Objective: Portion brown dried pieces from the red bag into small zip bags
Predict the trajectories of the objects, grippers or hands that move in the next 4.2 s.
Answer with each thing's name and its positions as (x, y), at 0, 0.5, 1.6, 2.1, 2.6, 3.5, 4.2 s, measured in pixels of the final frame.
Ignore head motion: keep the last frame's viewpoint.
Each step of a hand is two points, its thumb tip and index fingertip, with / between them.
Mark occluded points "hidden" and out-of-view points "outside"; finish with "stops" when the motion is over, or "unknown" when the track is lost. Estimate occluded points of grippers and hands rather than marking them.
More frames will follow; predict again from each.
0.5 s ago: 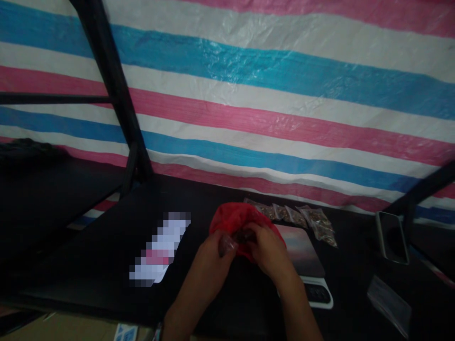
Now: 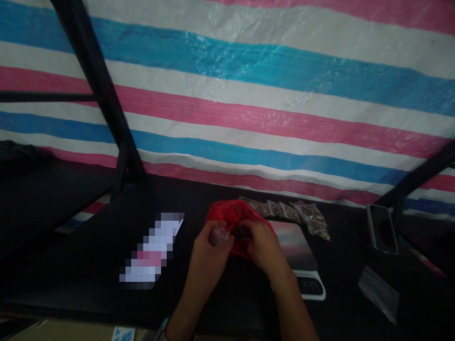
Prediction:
red plastic bag: (233, 222) (236, 224) (221, 212) (221, 212) (221, 212) (227, 229) (226, 232)
small clear zip bag: (219, 236) (218, 232) (219, 231) (224, 235) (221, 234) (199, 233) (202, 235)
small clear measuring cup: (240, 232) hidden (241, 222) (230, 228) (229, 224) hidden hidden
left hand: (233, 232)/(227, 225) (235, 231)/(225, 220) (225, 232)/(220, 215) (232, 242)/(229, 222) (229, 235)/(229, 221) (217, 234)/(207, 228) (217, 235)/(212, 233)

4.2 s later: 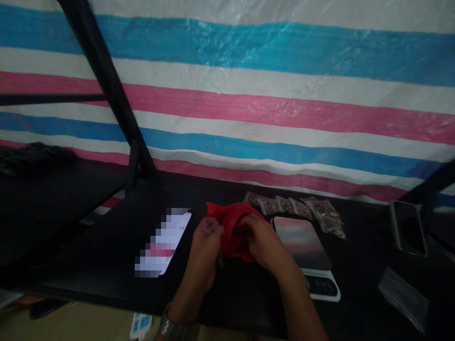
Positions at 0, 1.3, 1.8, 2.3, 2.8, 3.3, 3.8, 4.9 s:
red plastic bag: (233, 227) (242, 208) (242, 208) (237, 234) (241, 231) (241, 232) (239, 236) (232, 232)
small clear zip bag: (209, 229) (227, 232) (228, 233) (212, 231) (225, 232) (223, 231) (213, 225) (205, 225)
small clear measuring cup: hidden (237, 227) (234, 227) (250, 232) (251, 233) (251, 233) (252, 236) (243, 230)
left hand: (224, 230)/(219, 228) (233, 232)/(234, 224) (238, 233)/(238, 222) (223, 229)/(216, 226) (241, 235)/(232, 232) (233, 238)/(227, 231) (230, 227)/(218, 226) (223, 229)/(213, 225)
right hand: (254, 241)/(233, 230) (240, 233)/(221, 223) (242, 232)/(218, 225) (261, 239)/(242, 229) (262, 243)/(244, 233) (255, 242)/(239, 226) (258, 245)/(241, 234) (251, 238)/(235, 224)

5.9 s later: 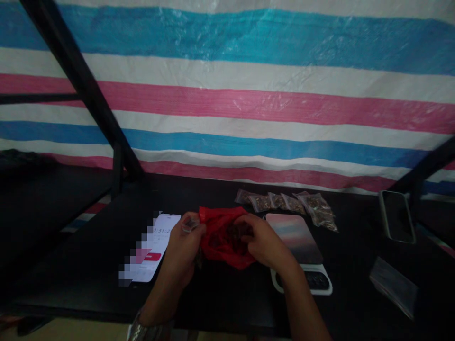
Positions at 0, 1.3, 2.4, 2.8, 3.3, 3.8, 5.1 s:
red plastic bag: (225, 237) (227, 239) (220, 238) (217, 239) (214, 237) (220, 221) (222, 227)
small clear zip bag: (190, 226) (192, 233) (187, 236) (187, 237) (186, 239) (196, 231) (191, 232)
small clear measuring cup: (242, 232) (248, 232) (241, 230) (233, 239) (224, 236) (235, 219) (238, 242)
left hand: (208, 228)/(200, 225) (210, 238)/(205, 229) (204, 238)/(201, 230) (203, 237)/(195, 232) (203, 232)/(197, 230) (213, 225)/(205, 226) (199, 227)/(191, 223)
right hand: (248, 241)/(231, 228) (256, 239)/(237, 227) (247, 240)/(231, 227) (239, 250)/(223, 239) (229, 248)/(210, 236) (239, 230)/(228, 215) (241, 249)/(227, 240)

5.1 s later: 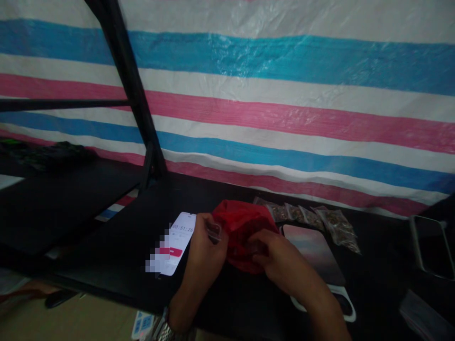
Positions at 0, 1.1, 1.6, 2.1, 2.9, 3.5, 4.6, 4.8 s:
small clear zip bag: (214, 233) (217, 240) (215, 237) (210, 233) (210, 235) (209, 235) (213, 229) (204, 223)
small clear measuring cup: (256, 249) (252, 244) (250, 243) (247, 238) (251, 238) (254, 238) (256, 240) (261, 244)
left hand: (221, 229)/(214, 225) (229, 245)/(221, 230) (227, 242)/(218, 229) (228, 236)/(212, 225) (229, 244)/(224, 224) (225, 244)/(220, 232) (230, 228)/(214, 217) (222, 225)/(200, 210)
right hand: (259, 257)/(246, 246) (263, 250)/(246, 238) (244, 252)/(238, 236) (249, 247)/(240, 234) (251, 240)/(239, 224) (254, 244)/(242, 228) (264, 251)/(252, 237) (266, 253)/(255, 240)

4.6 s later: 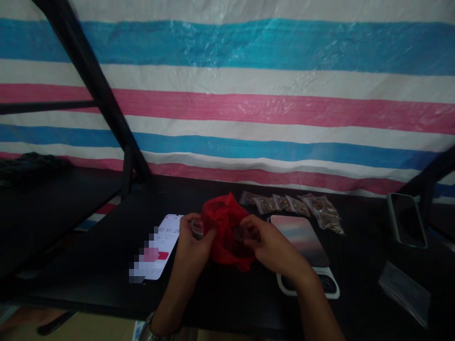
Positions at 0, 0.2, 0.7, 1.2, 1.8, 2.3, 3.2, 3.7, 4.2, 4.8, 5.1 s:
red plastic bag: (226, 230) (227, 229) (231, 231) (231, 231) (231, 231) (232, 238) (228, 252) (217, 236) stops
small clear zip bag: (197, 228) (186, 223) (227, 226) (233, 229) (186, 220) (209, 234) (201, 229) (215, 230) (269, 248) (275, 228) (302, 228)
small clear measuring cup: (242, 234) (248, 237) (255, 211) (241, 222) (242, 228) (248, 247) (252, 223) (255, 208) hidden hidden hidden
left hand: (214, 225)/(198, 216) (205, 223)/(182, 211) (232, 227)/(230, 210) (238, 233)/(236, 211) (203, 212)/(194, 201) (214, 233)/(212, 226) (205, 229)/(203, 227) (231, 229)/(212, 209) (260, 239)/(259, 236) (260, 242)/(251, 210) (251, 237)/(243, 215)
right hand: (250, 244)/(237, 232) (253, 246)/(241, 235) (259, 219)/(248, 201) (254, 228)/(231, 214) (248, 233)/(234, 225) (256, 253)/(236, 248) (236, 233)/(220, 228) (256, 216)/(253, 194) unknown

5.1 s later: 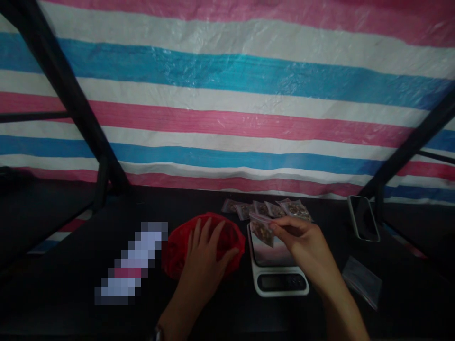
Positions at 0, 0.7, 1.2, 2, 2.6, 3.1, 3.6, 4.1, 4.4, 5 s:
small clear zip bag: (262, 230) (236, 240) (221, 241) (230, 245) (232, 252) (273, 241) stops
left hand: (230, 244)/(223, 222) (230, 227)/(233, 231) (221, 226)/(224, 231) (229, 235)/(232, 239) (222, 240)/(230, 238) (216, 236)/(228, 234) (203, 243)/(213, 245) (202, 250)/(211, 251) stops
right hand: (271, 221)/(270, 226) (241, 223)/(243, 227) (225, 228)/(226, 232) (231, 230)/(232, 234) (228, 237)/(226, 240) (286, 217)/(285, 212) (343, 211)/(337, 206) (321, 203)/(315, 202) (289, 214)/(285, 214) (282, 216)/(283, 223)

